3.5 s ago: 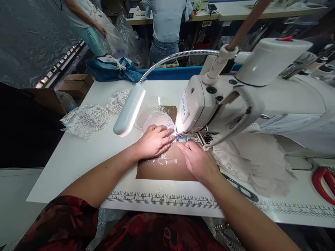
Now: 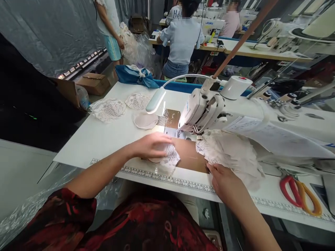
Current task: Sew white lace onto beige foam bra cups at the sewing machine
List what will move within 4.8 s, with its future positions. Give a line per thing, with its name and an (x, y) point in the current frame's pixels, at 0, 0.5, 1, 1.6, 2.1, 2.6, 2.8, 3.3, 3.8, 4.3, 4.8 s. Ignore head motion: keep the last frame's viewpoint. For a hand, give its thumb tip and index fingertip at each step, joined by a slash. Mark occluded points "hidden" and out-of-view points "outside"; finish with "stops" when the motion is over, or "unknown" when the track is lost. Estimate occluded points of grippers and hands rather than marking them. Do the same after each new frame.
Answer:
beige foam bra cup with white lace: (165, 153) (161, 153) (163, 151) (171, 148) (167, 140) (167, 138) (167, 135) (167, 133) (167, 129) (167, 130) (163, 161)
black thread snips: (209, 168) (223, 175) (184, 155) (181, 150) (180, 150) (181, 152) (181, 150) (179, 153) (179, 149) (185, 145) (185, 148)
left hand: (168, 155)/(174, 145) (164, 144)/(168, 133) (168, 140)/(174, 133) (173, 147)/(178, 143) (169, 140)/(178, 138) (170, 144)/(178, 143) (170, 142)/(178, 140) (168, 143)/(177, 144) (165, 140)/(176, 138) (168, 140)/(172, 133) (169, 151)/(175, 139)
right hand: (216, 174)/(207, 165) (222, 177)/(218, 173) (187, 157)/(177, 149) (186, 153)/(177, 143) (184, 152)/(177, 142) (185, 153)/(177, 146) (185, 152)/(178, 143) (185, 154)/(176, 146) (186, 151)/(178, 142) (186, 147)/(180, 139) (178, 148)/(174, 141)

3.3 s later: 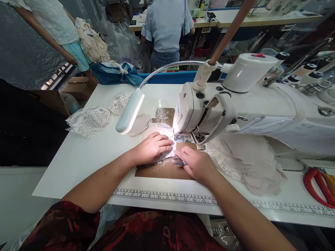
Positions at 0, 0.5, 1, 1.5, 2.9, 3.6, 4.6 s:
beige foam bra cup with white lace: (161, 138) (160, 134) (161, 135) (159, 179) (165, 182) (165, 183) (169, 179)
black thread snips: (178, 161) (178, 156) (184, 153) (183, 162) (180, 164) (177, 164) (182, 160)
left hand: (164, 151)/(174, 150) (160, 147)/(173, 143) (163, 148)/(167, 138) (164, 166)/(170, 147) (174, 166)/(173, 167) (175, 167)/(169, 171) (159, 171)/(171, 156)
right hand: (185, 161)/(174, 152) (186, 157)/(176, 147) (185, 153)/(177, 144) (175, 159)/(170, 149) (175, 165)/(171, 161) (175, 163)/(171, 162) (175, 162)/(176, 164)

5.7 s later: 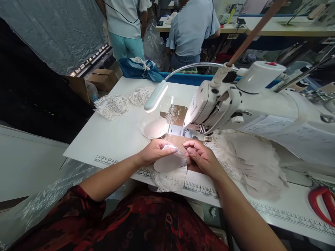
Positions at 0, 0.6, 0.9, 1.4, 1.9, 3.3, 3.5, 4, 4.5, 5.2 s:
beige foam bra cup with white lace: (171, 167) (170, 172) (171, 171) (182, 171) (189, 175) (190, 177) (193, 175) (192, 178) stops
beige foam bra cup with white lace: (154, 128) (154, 128) (154, 128) (156, 140) (160, 153) (161, 158) (163, 153) (163, 153) (161, 153) (162, 156)
black thread snips: (187, 151) (180, 152) (187, 148) (181, 168) (181, 141) (180, 147) (185, 145) (183, 143) (180, 141) (178, 143)
left hand: (177, 150)/(179, 151) (179, 155)/(177, 159) (179, 156)/(173, 161) (162, 132)/(164, 127) (169, 139)/(169, 137) (173, 148)/(173, 150) (161, 150)/(165, 145) (169, 144)/(169, 141) (173, 142)/(170, 144) (175, 146)/(173, 148)
right hand: (186, 150)/(182, 147) (180, 154)/(176, 154) (184, 148)/(182, 148) (188, 168)/(184, 171) (173, 142)/(174, 145) (174, 146)/(174, 141) (177, 146)/(180, 152) (175, 143)/(174, 144) (181, 141)/(176, 137) (175, 144)/(174, 144)

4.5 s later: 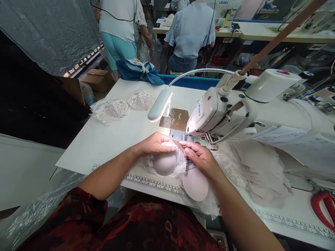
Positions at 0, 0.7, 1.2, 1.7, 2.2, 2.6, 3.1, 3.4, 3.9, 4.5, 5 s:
beige foam bra cup with white lace: (165, 163) (166, 167) (168, 170) (174, 162) (176, 151) (173, 143) (173, 139) (172, 136) (172, 136) (171, 133) (171, 133)
black thread snips: (183, 148) (181, 151) (183, 150) (195, 152) (190, 153) (189, 153) (188, 153) (188, 154) (185, 156) stops
left hand: (176, 150)/(173, 152) (179, 154)/(176, 156) (179, 156)/(171, 157) (171, 142)/(168, 145) (179, 155)/(184, 148) (175, 150)/(185, 142) (174, 147)/(186, 140) (173, 146)/(184, 138) (173, 144)/(182, 139) (176, 145)/(184, 142) (179, 149)/(185, 146)
right hand: (185, 149)/(179, 143) (179, 152)/(177, 151) (177, 152)/(180, 154) (189, 152)/(185, 151) (193, 155)/(185, 149) (192, 154)/(185, 149) (191, 154)/(184, 146) (193, 157)/(184, 146) (192, 157)/(183, 147) (189, 158)/(182, 148) (193, 156)/(184, 148)

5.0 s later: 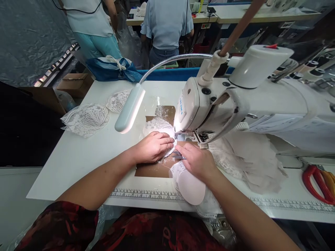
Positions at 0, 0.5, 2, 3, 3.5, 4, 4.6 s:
black thread snips: (178, 156) (182, 151) (149, 156) (207, 179) (232, 170) (226, 177) (220, 186)
beige foam cup with loose lace: hidden hidden hidden hidden (195, 192) (152, 176) (152, 195)
left hand: (169, 151)/(176, 146) (168, 147)/(173, 142) (113, 139)/(111, 125) (261, 149)/(267, 143) (188, 170)/(189, 166) (151, 163)/(145, 144) (153, 181)/(155, 167)
right hand: (185, 155)/(176, 147) (185, 152)/(179, 146) (157, 158)/(145, 153) (213, 178)/(200, 165) (229, 173)/(215, 157) (239, 176)/(227, 159) (171, 186)/(171, 165)

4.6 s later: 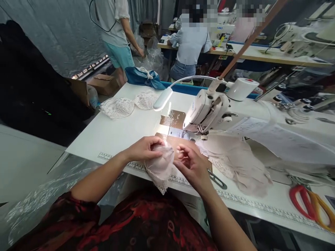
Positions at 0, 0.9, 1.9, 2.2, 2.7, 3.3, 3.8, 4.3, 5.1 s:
beige foam cup with loose lace: (160, 165) (176, 162) (175, 186) (170, 176) (173, 162) (166, 172) (163, 173) (165, 176) (158, 138)
left hand: (163, 154)/(165, 148) (145, 154)/(150, 132) (158, 181)/(164, 180) (159, 164)/(163, 163) (164, 158)/(174, 157) (157, 175)/(164, 145) (162, 176)/(166, 161) (167, 165)/(166, 169) (162, 131)/(156, 135)
right hand: (177, 161)/(178, 149) (179, 185)/(174, 186) (175, 178)/(184, 172) (181, 166)/(179, 171) (180, 165)/(181, 171) (173, 170)/(173, 175) (168, 166)/(171, 172) (170, 165)/(170, 166) (190, 150)/(187, 150)

